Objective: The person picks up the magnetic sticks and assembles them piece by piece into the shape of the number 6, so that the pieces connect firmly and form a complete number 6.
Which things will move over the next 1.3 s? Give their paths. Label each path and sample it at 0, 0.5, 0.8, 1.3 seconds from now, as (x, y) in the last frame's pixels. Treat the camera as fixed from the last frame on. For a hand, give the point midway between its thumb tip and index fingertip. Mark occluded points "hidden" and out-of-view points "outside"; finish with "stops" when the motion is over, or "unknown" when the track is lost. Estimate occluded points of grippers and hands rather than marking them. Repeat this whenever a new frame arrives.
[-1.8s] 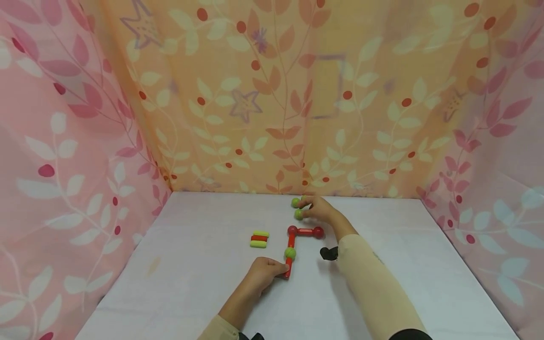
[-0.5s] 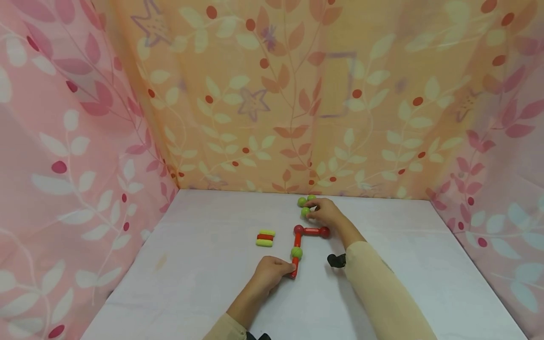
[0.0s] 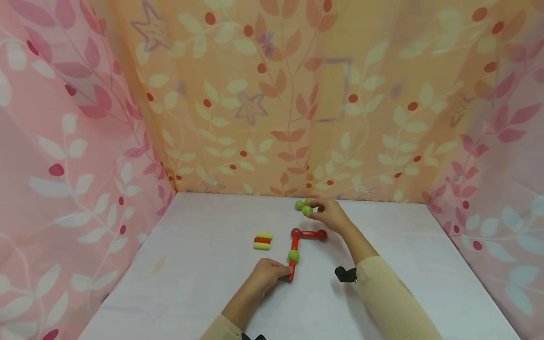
green magnetic ball: (307, 211) (308, 220) (309, 234) (307, 253)
right hand: (305, 211) (308, 222) (308, 236) (306, 254)

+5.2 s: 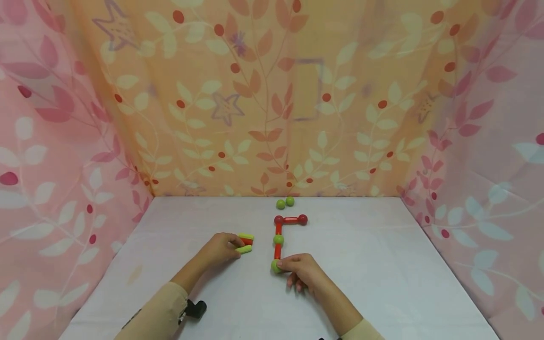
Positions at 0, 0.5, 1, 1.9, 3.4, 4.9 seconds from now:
lime green magnetic stick: (244, 249) (249, 258) (265, 280) (275, 286) stops
left hand: (240, 254) (246, 262) (261, 282) (271, 288) (273, 267) (271, 265)
right hand: (277, 267) (277, 267) (276, 266) (276, 266) (276, 266) (277, 289)

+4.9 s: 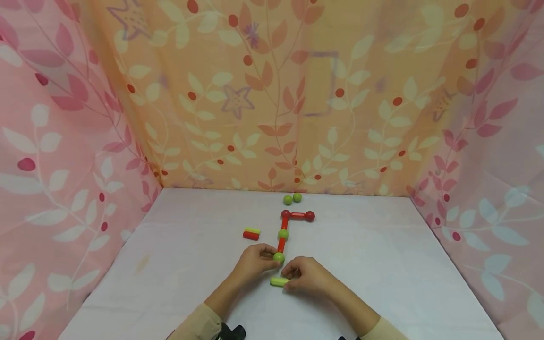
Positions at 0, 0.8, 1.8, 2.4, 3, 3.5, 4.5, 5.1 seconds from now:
lime green magnetic stick: (280, 281) (283, 263) (299, 234) (295, 238) stops
right hand: (283, 285) (285, 267) (302, 236) (299, 239) (298, 240) (298, 235) (257, 222) (253, 231)

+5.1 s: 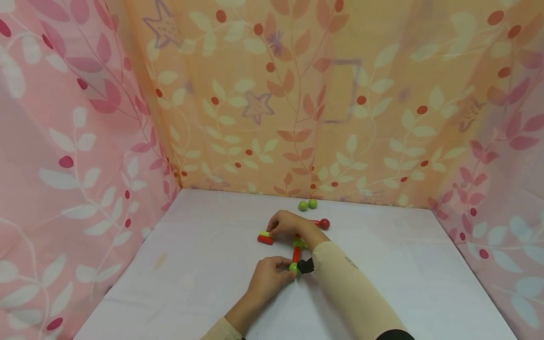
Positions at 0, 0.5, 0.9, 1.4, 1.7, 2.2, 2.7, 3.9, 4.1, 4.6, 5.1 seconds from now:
lime green magnetic stick: (266, 234) (268, 230) (277, 222) (290, 220) (298, 226) (311, 244) (316, 259) (310, 273) stops
right hand: (268, 235) (270, 231) (278, 224) (292, 224) (299, 230) (312, 247) (316, 263) (312, 275) stops

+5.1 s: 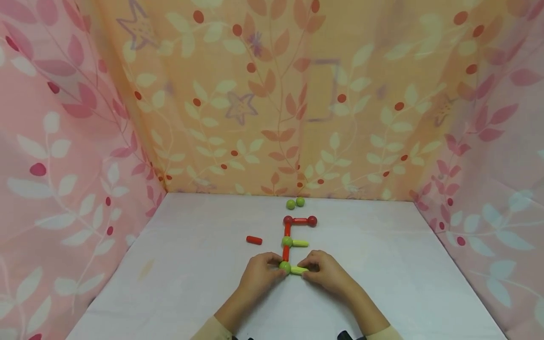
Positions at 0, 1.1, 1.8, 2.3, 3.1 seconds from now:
left hand: (284, 269) (300, 242) (299, 245) stops
right hand: (299, 273) (300, 273) (300, 272) (300, 272) (298, 199)

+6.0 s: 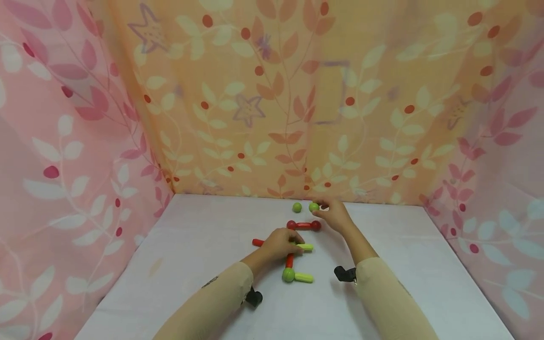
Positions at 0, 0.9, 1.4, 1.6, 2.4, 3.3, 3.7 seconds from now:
green magnetic ball: (314, 208) (322, 239) (321, 249) stops
left hand: (303, 250) (303, 250) (304, 250) (303, 251) (303, 250) (275, 236) (260, 240)
right hand: (312, 208) (320, 240) (320, 250) stops

